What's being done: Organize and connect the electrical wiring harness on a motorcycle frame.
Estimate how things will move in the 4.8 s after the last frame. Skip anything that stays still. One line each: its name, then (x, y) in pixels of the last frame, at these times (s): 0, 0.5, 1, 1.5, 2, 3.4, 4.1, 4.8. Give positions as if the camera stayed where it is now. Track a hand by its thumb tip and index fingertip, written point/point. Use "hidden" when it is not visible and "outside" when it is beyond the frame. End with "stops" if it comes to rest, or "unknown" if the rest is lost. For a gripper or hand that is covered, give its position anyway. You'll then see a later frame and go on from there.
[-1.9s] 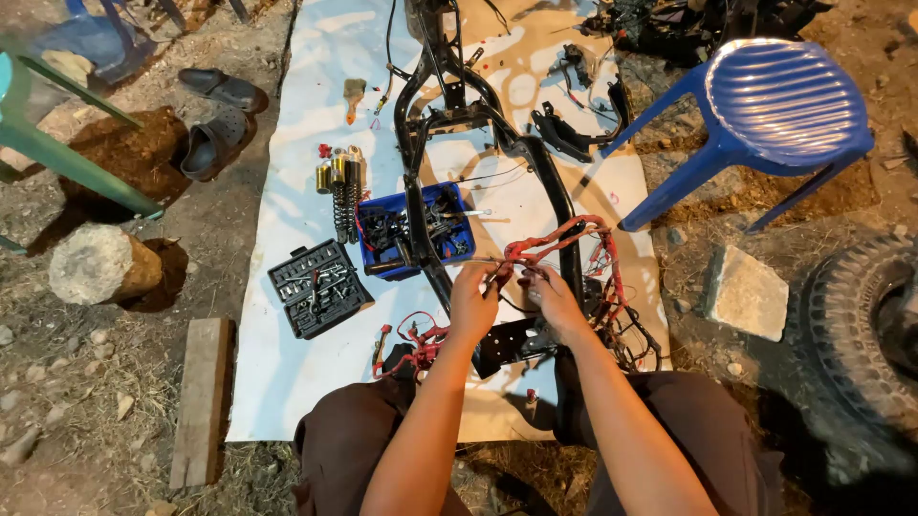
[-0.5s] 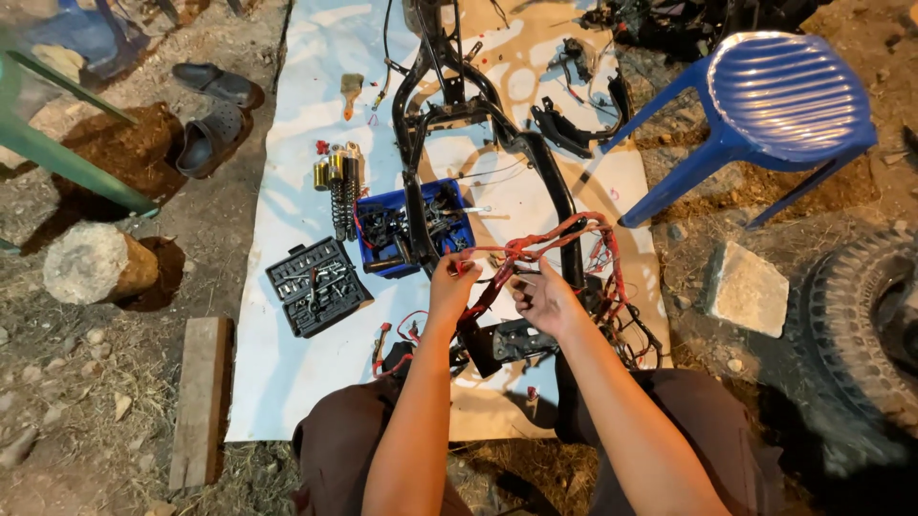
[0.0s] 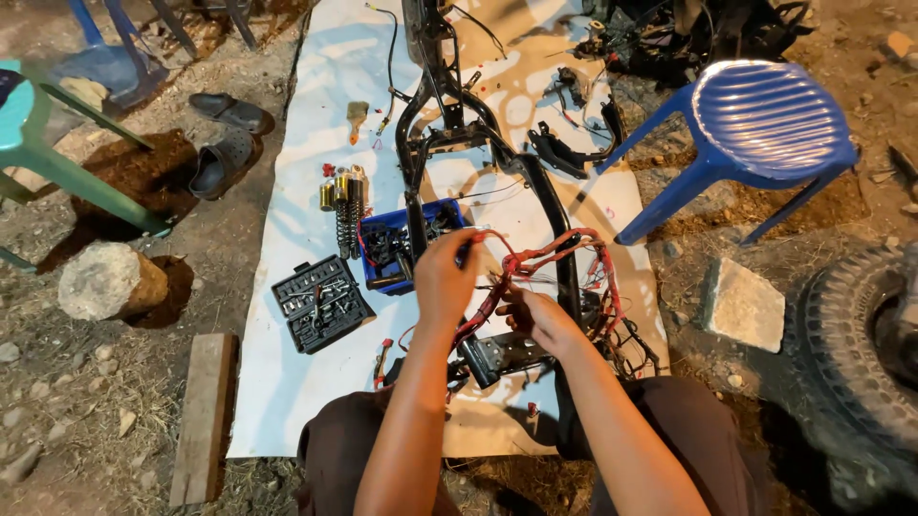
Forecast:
red wiring harness: (515, 264) (489, 271) (558, 281) (549, 275) (542, 273) (522, 283) (524, 287) (527, 292)
left hand: (476, 245)/(472, 230) (570, 362)/(582, 347) (576, 415)/(574, 395) (549, 409)/(536, 379) (568, 422)/(557, 393) (538, 389)/(541, 384) (549, 404)/(547, 386) (553, 406)/(553, 393)
right hand: (514, 286)/(500, 294) (557, 309)/(543, 313) (577, 375)/(562, 361) (573, 376)/(567, 359) (576, 372)/(568, 354) (560, 399)/(552, 386) (571, 389)/(571, 382) (566, 410)/(576, 395)

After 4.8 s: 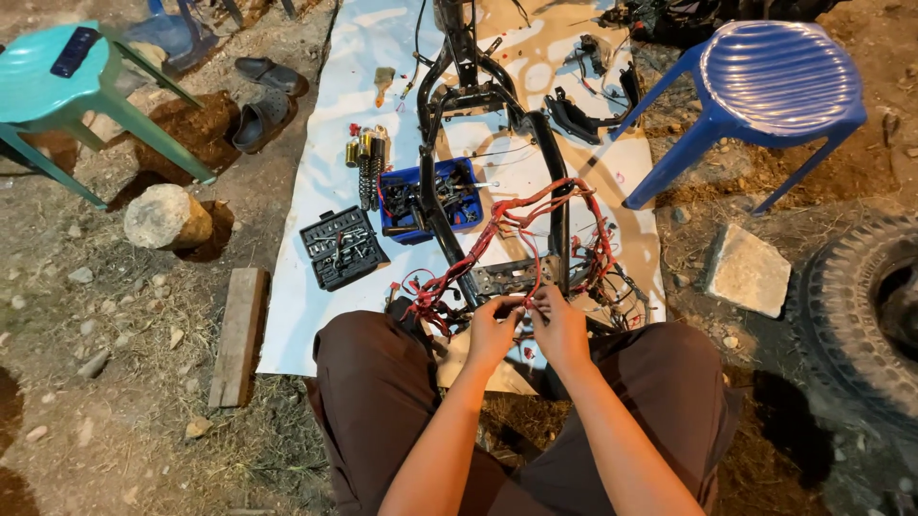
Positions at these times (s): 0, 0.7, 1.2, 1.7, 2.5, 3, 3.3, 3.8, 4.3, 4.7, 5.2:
left hand: (521, 310)/(523, 301) (524, 312)/(524, 290) (525, 308)/(521, 287) (525, 307)/(519, 289) (527, 308)/(518, 290) (533, 311)/(526, 290) (524, 293)/(527, 295) (518, 289)/(520, 294) (521, 286)/(525, 290) (514, 290)/(521, 291) (525, 294)/(527, 291)
right hand: (529, 309)/(538, 295) (541, 295)/(540, 292) (538, 293)/(529, 283) (536, 296)/(531, 282) (531, 296)/(519, 274) (532, 291)/(526, 279) (534, 298)/(531, 287) (548, 299)/(560, 273) (526, 326)/(527, 307) (536, 327)/(540, 308) (548, 316)/(538, 304)

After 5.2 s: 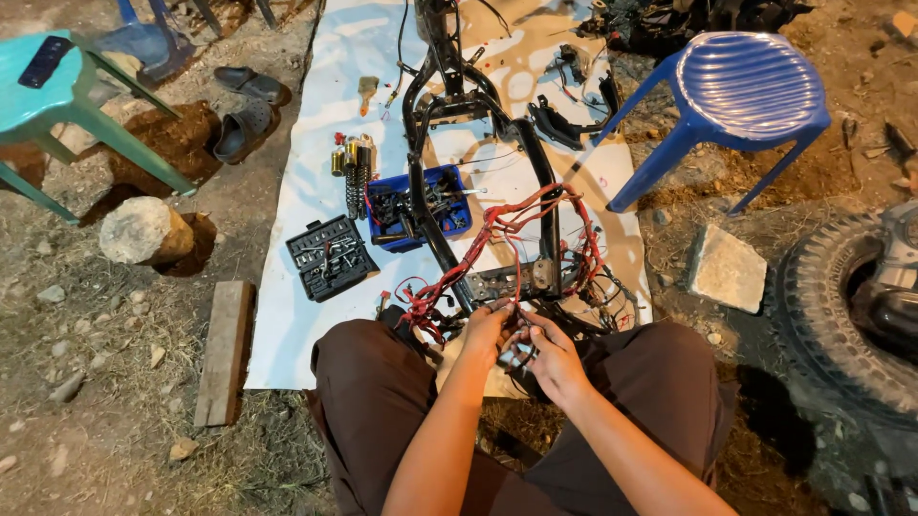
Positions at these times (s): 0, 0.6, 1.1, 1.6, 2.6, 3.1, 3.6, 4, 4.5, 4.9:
red wiring harness: (493, 218) (494, 222) (490, 223) (493, 224) (491, 223) (492, 223) (496, 223) (499, 223) (510, 248) (502, 246)
left hand: (509, 305)/(511, 302) (516, 311)/(523, 310) (518, 305)/(526, 302) (513, 303)/(519, 300) (520, 313)/(514, 299) (525, 327)/(525, 307) (529, 322)/(516, 299) (523, 305)/(508, 292) (502, 254)/(483, 241) (485, 223)/(476, 215)
right hand: (534, 326)/(523, 315) (528, 337)/(518, 326) (522, 336)/(537, 323) (525, 310)/(524, 303) (535, 310)/(545, 308) (539, 308)/(538, 307) (522, 295)/(518, 287) (525, 296)/(520, 293) (515, 276)/(513, 256) (509, 243)/(509, 229)

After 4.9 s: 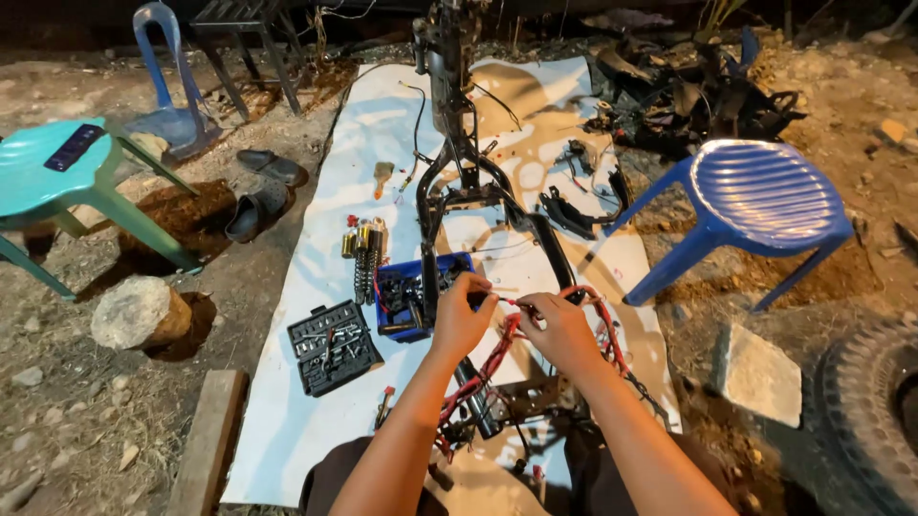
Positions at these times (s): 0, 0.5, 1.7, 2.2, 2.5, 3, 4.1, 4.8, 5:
left hand: (496, 295)/(486, 286) (503, 294)/(498, 293) (493, 285)/(490, 280) (487, 284)/(487, 282) (482, 280)/(479, 282) (486, 280)/(482, 282) (491, 287)/(485, 287) stops
right hand: (521, 317)/(520, 302) (514, 282)/(508, 271) (502, 273)/(505, 271) (510, 266)/(517, 270) (509, 288)/(516, 287) (514, 310)/(518, 307) (547, 263)/(547, 268) (552, 251)/(523, 258) (533, 267)/(526, 260)

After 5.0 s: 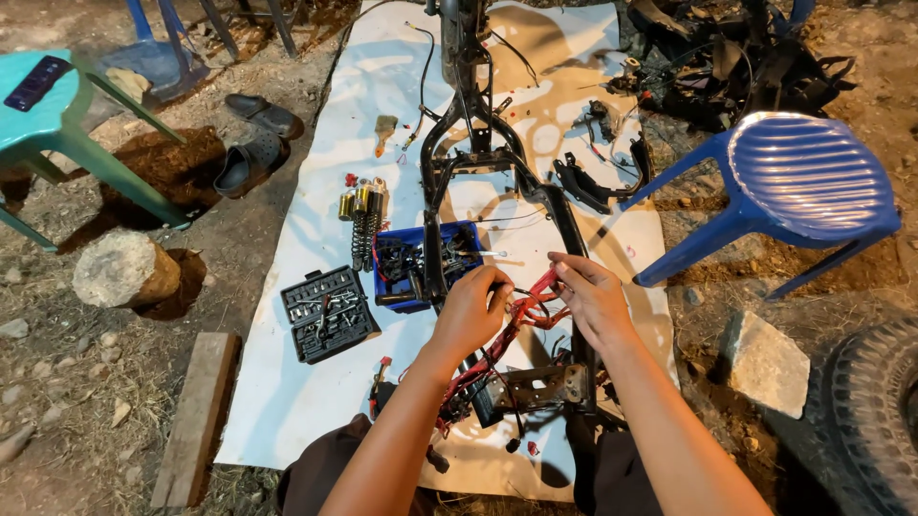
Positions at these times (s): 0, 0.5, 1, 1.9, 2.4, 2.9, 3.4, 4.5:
left hand: (509, 288)/(504, 286) (507, 287)/(502, 284) (505, 284)/(499, 282) (516, 299)/(514, 296) (517, 309)/(510, 299) (512, 299)/(503, 292) (508, 293)/(498, 288) (514, 300)/(500, 295)
right hand: (562, 266)/(554, 257) (543, 279)/(543, 272) (536, 302)/(531, 280) (551, 283)/(544, 286) (529, 296)/(524, 299) (550, 274)/(528, 298) (529, 303)/(528, 284) (562, 275)/(546, 276)

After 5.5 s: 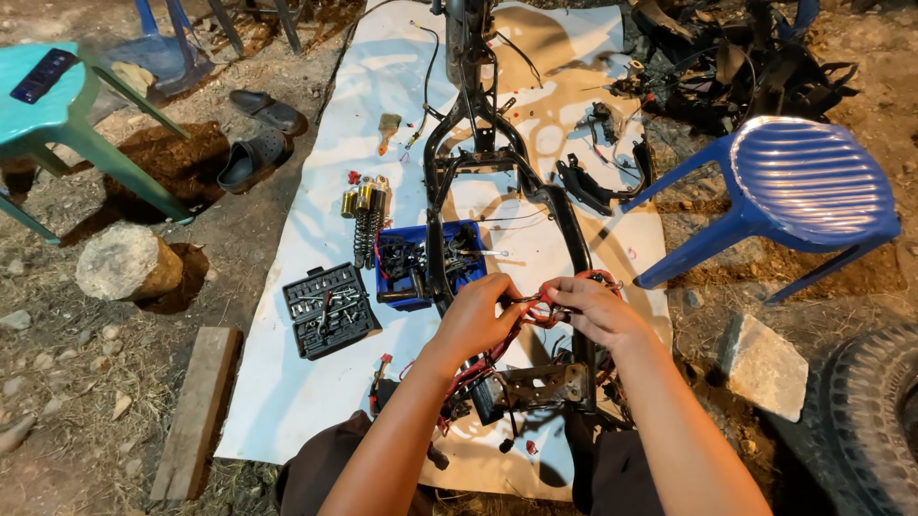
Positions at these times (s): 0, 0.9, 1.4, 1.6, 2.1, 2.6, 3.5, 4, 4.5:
left hand: (527, 309)/(511, 302) (533, 302)/(525, 304) (525, 295)/(517, 295) (517, 288)/(510, 290) (511, 281)/(503, 285) (514, 285)/(505, 289) (521, 295)/(513, 298) (523, 297)/(513, 300) (524, 302)/(514, 304)
right hand: (549, 289)/(540, 288) (538, 293)/(531, 294) (532, 291)/(526, 298) (531, 302)/(524, 303) (514, 320)/(522, 303) (531, 293)/(537, 281) (548, 291)/(540, 281) (538, 299)/(537, 289) (543, 304)/(529, 297)

